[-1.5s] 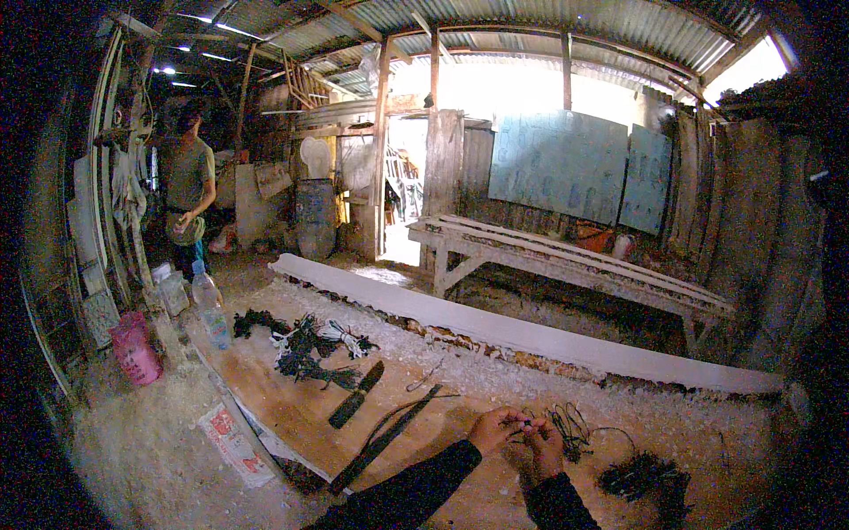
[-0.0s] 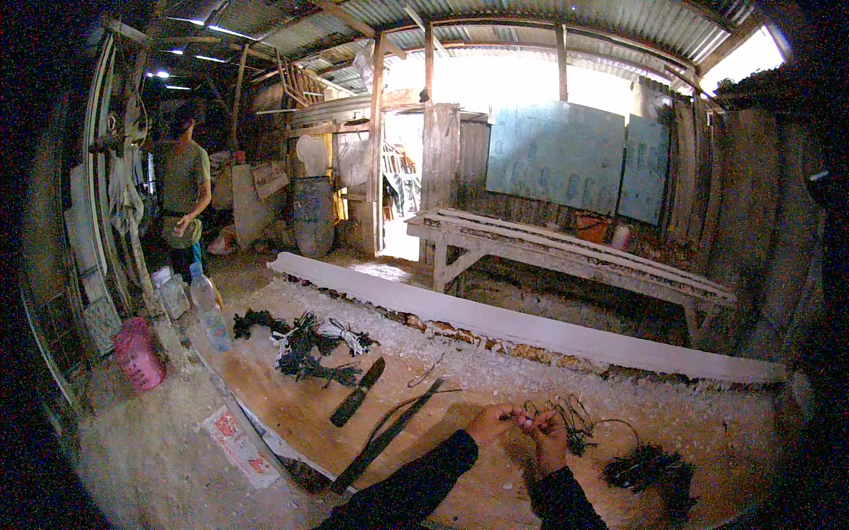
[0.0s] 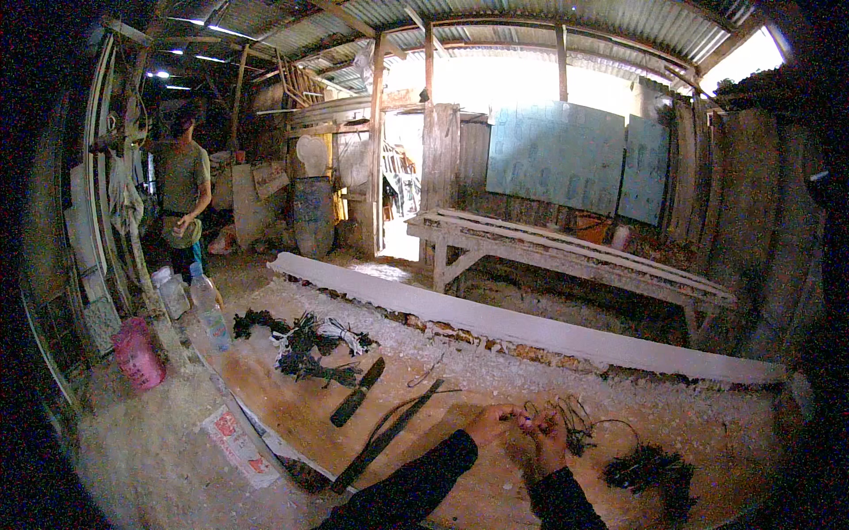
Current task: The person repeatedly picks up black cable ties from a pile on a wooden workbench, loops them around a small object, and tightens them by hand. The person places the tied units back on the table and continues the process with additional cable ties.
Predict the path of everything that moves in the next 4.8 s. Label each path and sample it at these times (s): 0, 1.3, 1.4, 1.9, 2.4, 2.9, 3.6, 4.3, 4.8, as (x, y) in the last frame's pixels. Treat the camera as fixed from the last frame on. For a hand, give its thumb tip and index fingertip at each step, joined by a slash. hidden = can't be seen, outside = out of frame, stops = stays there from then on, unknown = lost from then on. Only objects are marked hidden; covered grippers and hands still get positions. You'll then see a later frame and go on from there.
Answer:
left hand: (516, 425)/(526, 420) (518, 422)/(514, 417) (513, 417)/(509, 411) (510, 413)/(507, 405) (518, 417)/(521, 415) (521, 422)/(521, 422) (514, 421)/(514, 419) (510, 416)/(508, 415) (513, 412)/(510, 414)
right hand: (526, 424)/(537, 424) (524, 425)/(527, 423) (523, 425)/(525, 422) (524, 425)/(524, 422) (523, 425)/(529, 421) (523, 429)/(525, 427) (521, 429)/(525, 430) (521, 430)/(521, 431) (523, 431)/(528, 428)

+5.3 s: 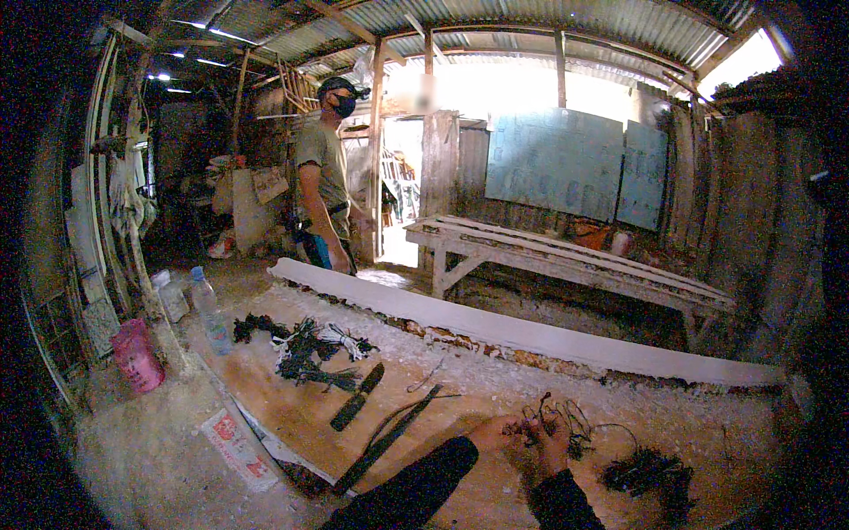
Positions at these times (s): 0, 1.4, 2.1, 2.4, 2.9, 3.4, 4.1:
thin black looped tie: (531, 421) (520, 422) (525, 415) (505, 415) (494, 429) (505, 428) (532, 432)
left hand: (524, 440)/(526, 426) (512, 418)/(507, 421) (509, 413)/(503, 410) (487, 398)/(483, 396) (487, 404)/(486, 403) (495, 420)/(495, 419) (532, 460)/(521, 456)
right hand: (531, 421)/(539, 422) (532, 426)/(535, 420) (544, 419)/(552, 409) (517, 438)/(521, 431) (507, 450)/(505, 449) (510, 441)/(519, 439) (550, 423)/(550, 412)

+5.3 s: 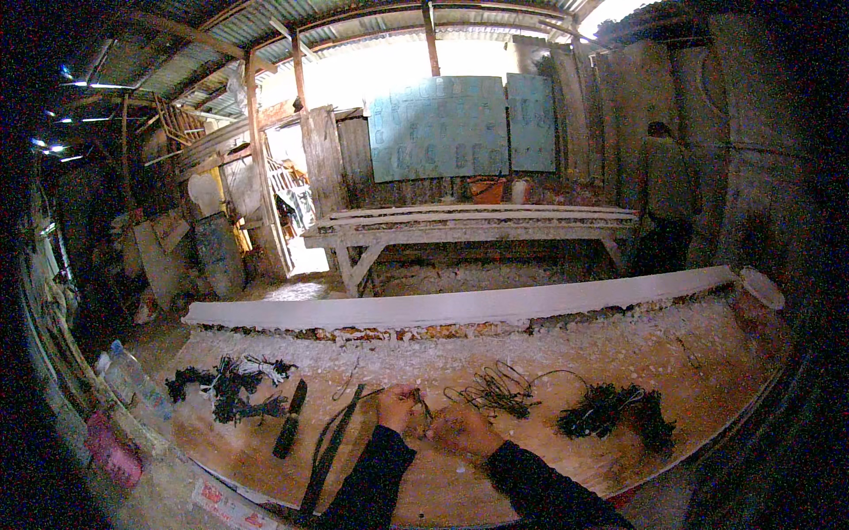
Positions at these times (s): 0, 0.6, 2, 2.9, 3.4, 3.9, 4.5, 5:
thin black looped tie: (424, 409) (476, 404) (449, 409) (496, 430) (485, 394) (520, 385) (728, 432) (727, 420)
left hand: (418, 392)/(416, 392) (481, 438)/(475, 438) (450, 402)/(448, 394) (476, 417)/(478, 410) (478, 423)/(482, 414) (476, 431)/(474, 401) outside outside
right hand: (433, 434)/(435, 432) (483, 387)/(484, 384) (453, 429)/(455, 422) (512, 440)/(519, 437) (502, 388)/(501, 379) (544, 373)/(547, 371) (722, 440)/(727, 421) (709, 425)/(712, 415)

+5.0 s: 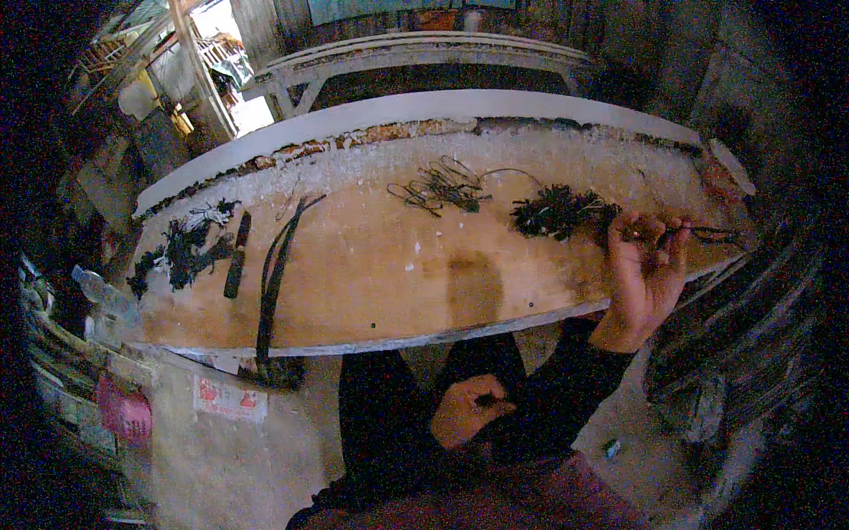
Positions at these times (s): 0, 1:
thin black looped tie: (706, 235) (624, 190)
left hand: (509, 403)/(501, 396) (480, 388)/(486, 391)
right hand: (685, 235)/(688, 222) (595, 190)/(593, 191)

